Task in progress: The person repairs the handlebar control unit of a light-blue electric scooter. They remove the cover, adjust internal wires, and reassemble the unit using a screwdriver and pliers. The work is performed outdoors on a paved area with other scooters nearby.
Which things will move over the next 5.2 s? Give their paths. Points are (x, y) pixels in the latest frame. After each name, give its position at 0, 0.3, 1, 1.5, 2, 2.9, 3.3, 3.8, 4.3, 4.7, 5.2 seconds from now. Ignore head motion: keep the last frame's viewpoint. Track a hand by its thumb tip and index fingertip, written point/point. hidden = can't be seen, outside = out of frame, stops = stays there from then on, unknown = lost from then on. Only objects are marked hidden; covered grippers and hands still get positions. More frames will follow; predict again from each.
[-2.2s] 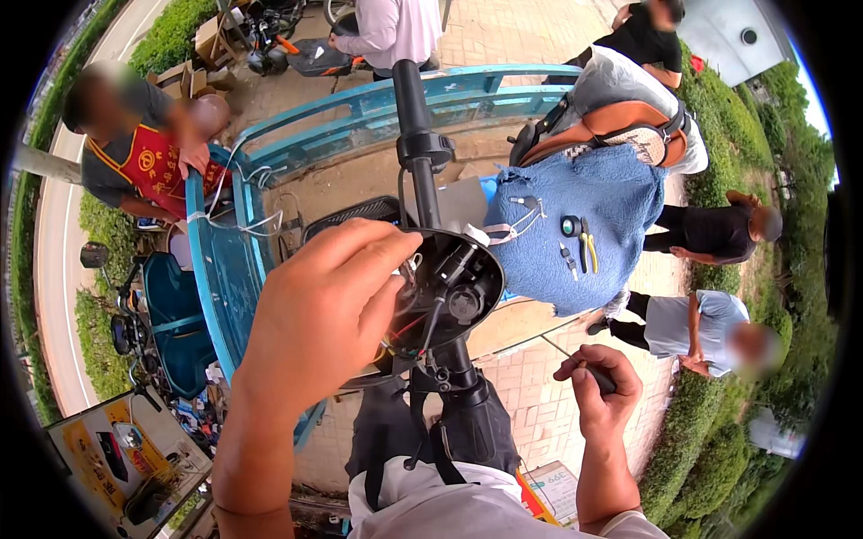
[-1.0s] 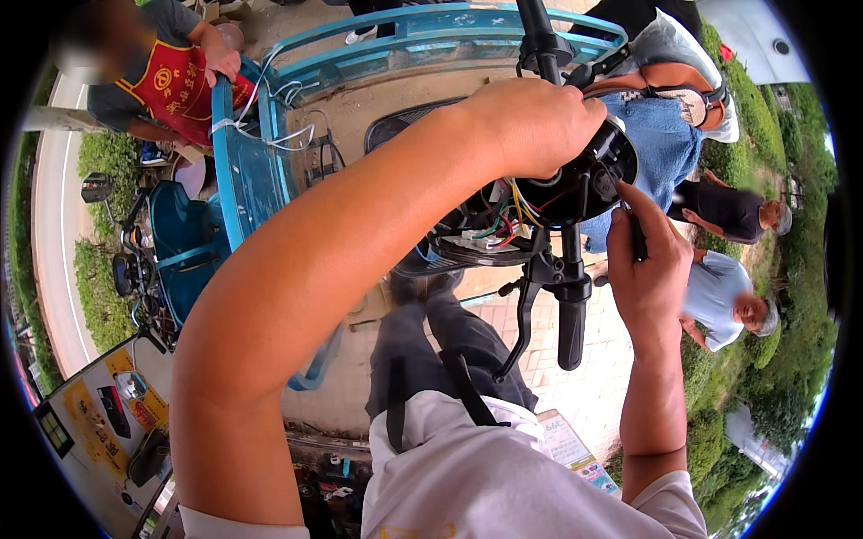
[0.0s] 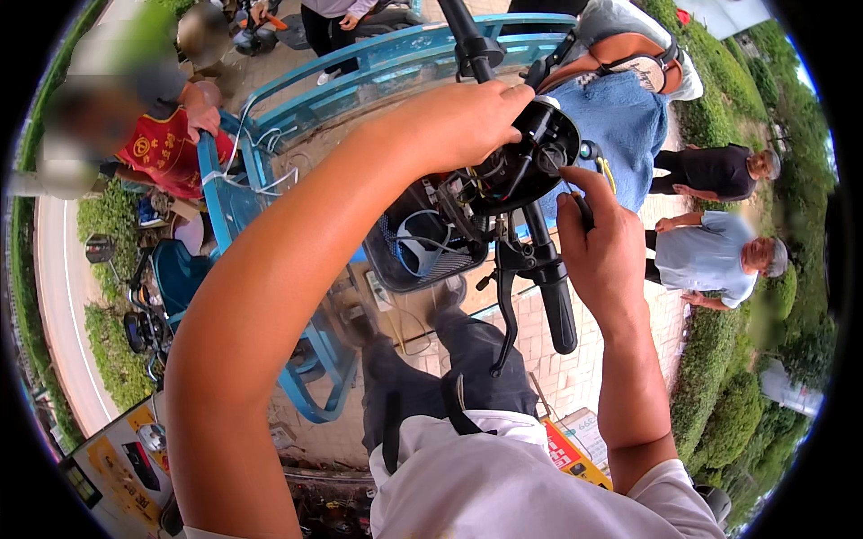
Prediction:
small black-handled screwdriver: (576, 198) (549, 205) (536, 187) (535, 185) (533, 181) (529, 169) (534, 159) (579, 192) (594, 148) (589, 165) (585, 158)
left hand: (514, 139)/(527, 98) (516, 129)/(529, 91) (525, 139)/(538, 101) (521, 133)/(531, 99) (520, 134)/(528, 101) (521, 133)/(525, 100) (537, 135)/(528, 100) (538, 156)/(545, 91) (534, 160)/(552, 105) stops
right hand: (568, 201)/(570, 179) (539, 210)/(550, 193) (530, 183)/(542, 184) (527, 181)/(539, 183) (525, 177)/(537, 178) (515, 171)/(532, 172) (522, 173)/(537, 173) (569, 192)/(573, 186) (585, 155)/(589, 156) (578, 167)/(586, 162) (575, 156)/(586, 159)

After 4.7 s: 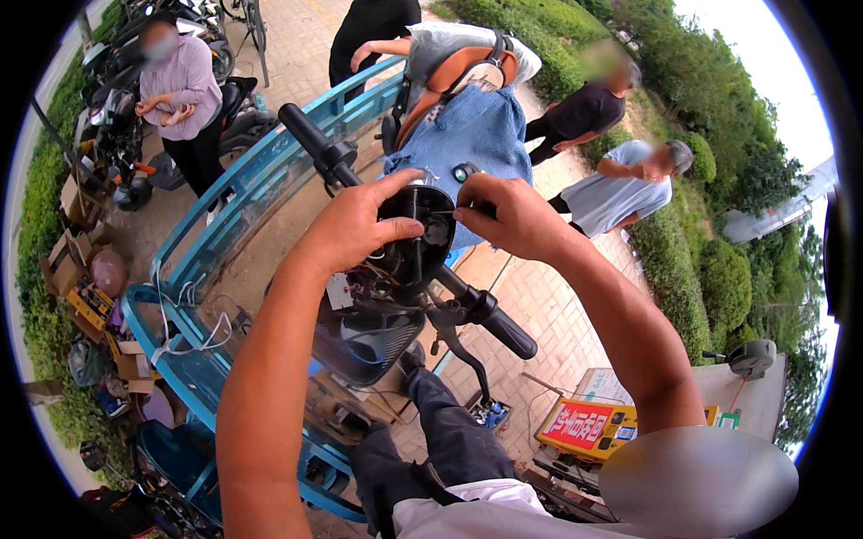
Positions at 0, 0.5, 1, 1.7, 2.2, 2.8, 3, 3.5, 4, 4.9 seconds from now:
small black-handled screwdriver: (469, 209) (463, 206) (469, 209) (439, 202) (446, 208) (466, 210) (442, 202) (442, 211) (447, 220) (503, 240)
right hand: (461, 217)/(466, 207) (454, 210)/(465, 205) (461, 217)/(471, 207) (457, 221)/(461, 208) (449, 215)/(462, 208) (465, 221)/(471, 209) (454, 212)/(462, 200) (456, 220)/(463, 209) (462, 231)/(464, 218) (496, 245)/(505, 239)

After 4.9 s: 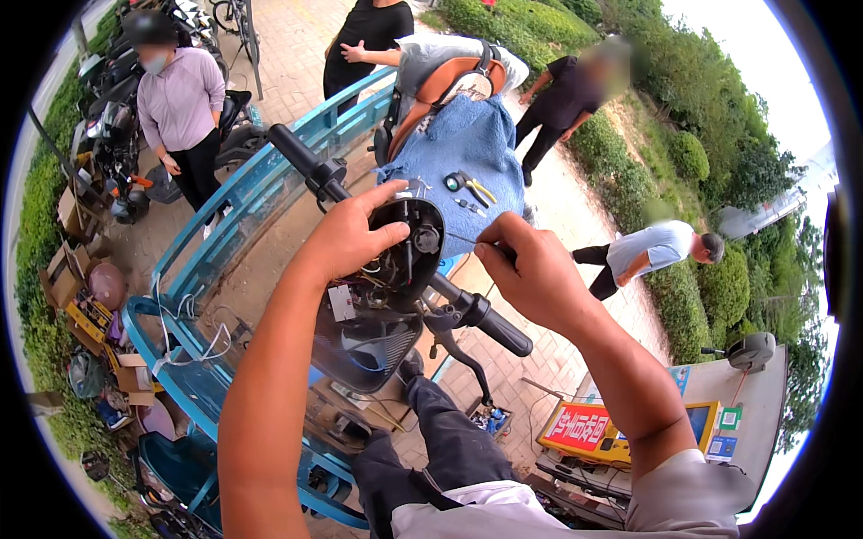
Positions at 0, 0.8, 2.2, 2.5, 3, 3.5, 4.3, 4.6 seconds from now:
small black-handled screwdriver: (488, 247) (490, 311) (414, 307) (456, 330) (525, 280) (465, 340) (453, 211) (444, 197)
black handlebar control cover: (410, 239) (369, 253) hidden (379, 243) (401, 231) (401, 231) (406, 232) (408, 235)
tiny metal screw: hidden hidden hidden (445, 328) (485, 292) (424, 350) hidden hidden
left hand: (406, 231)/(402, 187) (377, 231)/(355, 208) (364, 158)/(339, 184) (368, 200)/(339, 217) (406, 269)/(401, 256) (413, 349)/(415, 338) (380, 229)/(373, 223) (381, 229)/(373, 223)
right hand: (482, 251)/(491, 245) (490, 302)/(486, 302) (413, 307)/(413, 307) (446, 330)/(445, 329) (488, 299)/(494, 275) (426, 360)/(431, 343) (453, 216)/(456, 213) (443, 200)/(445, 194)

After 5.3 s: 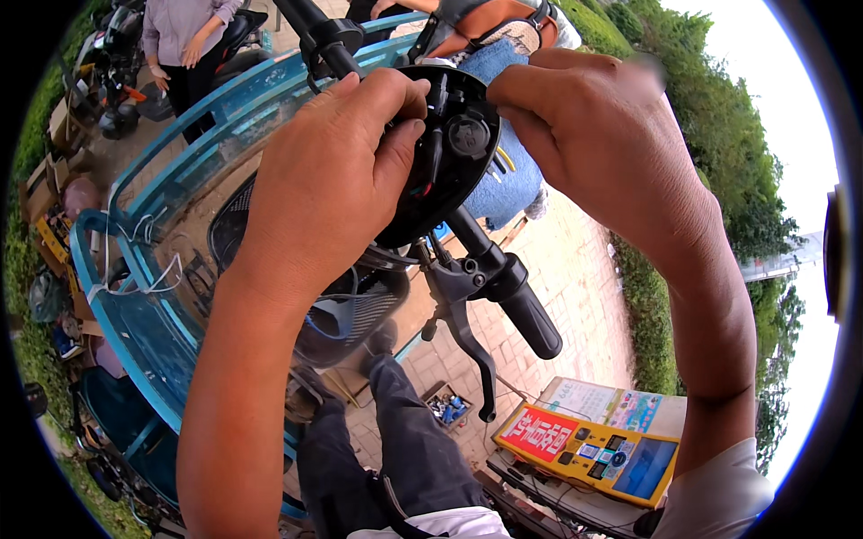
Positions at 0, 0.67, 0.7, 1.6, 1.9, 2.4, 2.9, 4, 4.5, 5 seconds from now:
small black-handled screwdriver: (496, 106) (523, 123) (524, 126) (515, 237) (475, 266) (422, 286) (391, 227) (378, 189) (358, 185) (351, 181)
black handlebar control cover: (445, 136) (461, 130) (461, 129) (436, 117) (436, 117) (436, 117) (436, 117) (410, 128) stops
tiny metal screw: hidden hidden hidden (418, 123) (416, 134) (423, 180) (406, 122) hidden hidden hidden
left hand: (402, 120)/(393, 111) (431, 139)/(430, 128) (433, 141)/(434, 131) (379, 89)/(384, 92) (396, 136)/(428, 148) (410, 160)/(419, 176) (411, 130)/(395, 144) (384, 127)/(381, 114) (380, 138)/(374, 119) (383, 142)/(380, 122)
right hand: (522, 105)/(515, 99) (530, 142)/(531, 129) (530, 144)/(532, 130) (499, 268)/(524, 210) (457, 288)/(488, 246) (423, 302)/(414, 287) (387, 247)/(377, 212) (383, 206)/(353, 191) (367, 197)/(340, 184) (349, 191)/(322, 174)

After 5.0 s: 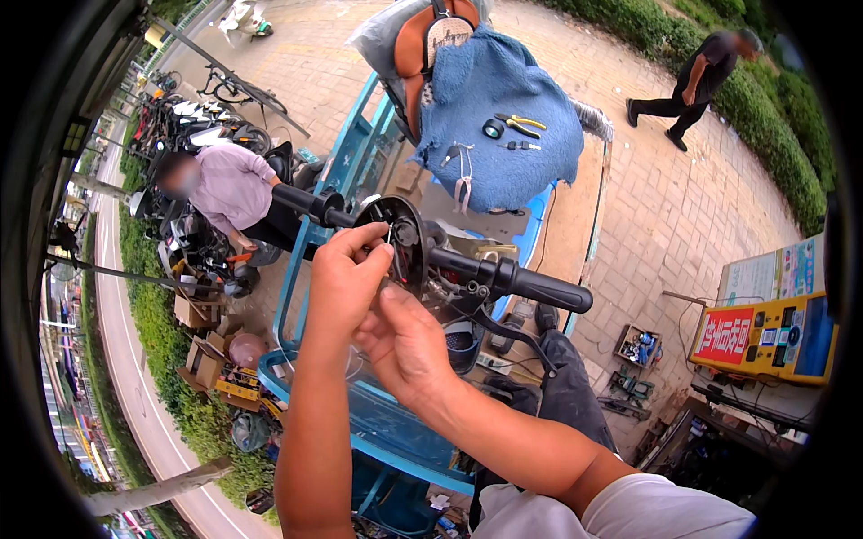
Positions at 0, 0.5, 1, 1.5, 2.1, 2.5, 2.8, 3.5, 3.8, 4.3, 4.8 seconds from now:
left hand: (387, 249)/(383, 232) (387, 250)/(381, 224) (379, 242)/(385, 225) (377, 245)/(386, 225) (374, 250)/(383, 224) (372, 255)/(384, 223) (372, 253)/(385, 222) (378, 248)/(381, 248) (387, 244)/(383, 261) stops
right hand: (386, 288)/(371, 285) (389, 287)/(372, 285) (390, 291)/(373, 290) (389, 288)/(373, 289) (383, 291)/(375, 286) (383, 287)/(373, 282) (385, 286)/(374, 278) (393, 280)/(374, 276) (395, 280)/(375, 283) (396, 292)/(383, 292) (407, 287)/(383, 293)

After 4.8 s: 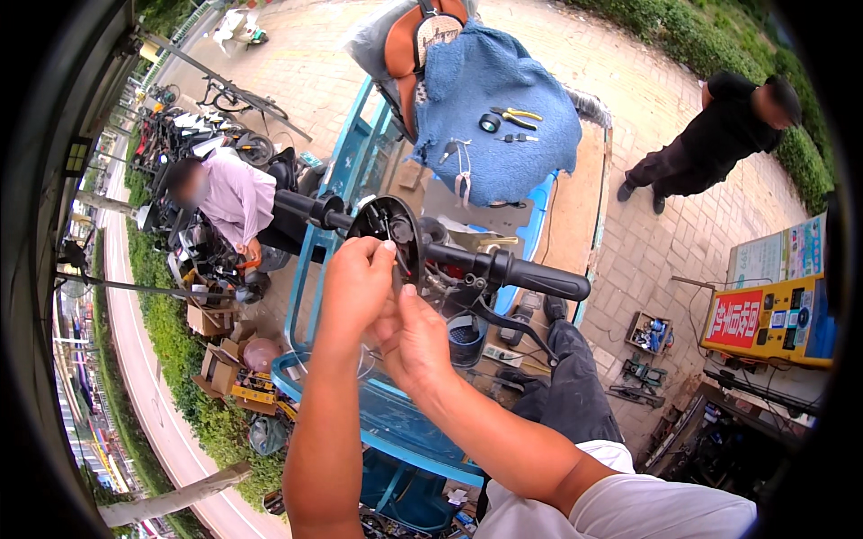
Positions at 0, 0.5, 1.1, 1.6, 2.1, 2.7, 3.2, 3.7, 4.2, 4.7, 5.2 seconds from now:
small black-handled screwdriver: (395, 269) (395, 271) (395, 268) (393, 256) (392, 254) (394, 260) (396, 256) (397, 260) (401, 247) (405, 238) (408, 230)
left hand: (387, 244)/(379, 258) (387, 246)/(382, 255) (388, 251)/(386, 255) (386, 260)/(382, 258) (386, 257)/(379, 254) (393, 259)/(389, 263) (392, 250)/(380, 253) (393, 251)/(392, 260) (403, 252)/(392, 252) stops
right hand: (407, 283)/(383, 290) (404, 288)/(382, 292) (405, 283)/(385, 289) (403, 280)/(382, 287) (411, 279)/(378, 281) (409, 277)/(383, 285) (405, 276)/(385, 291) (411, 279)/(383, 281) (412, 270)/(393, 278) (242, 447)/(222, 261) (389, 294)/(368, 296)

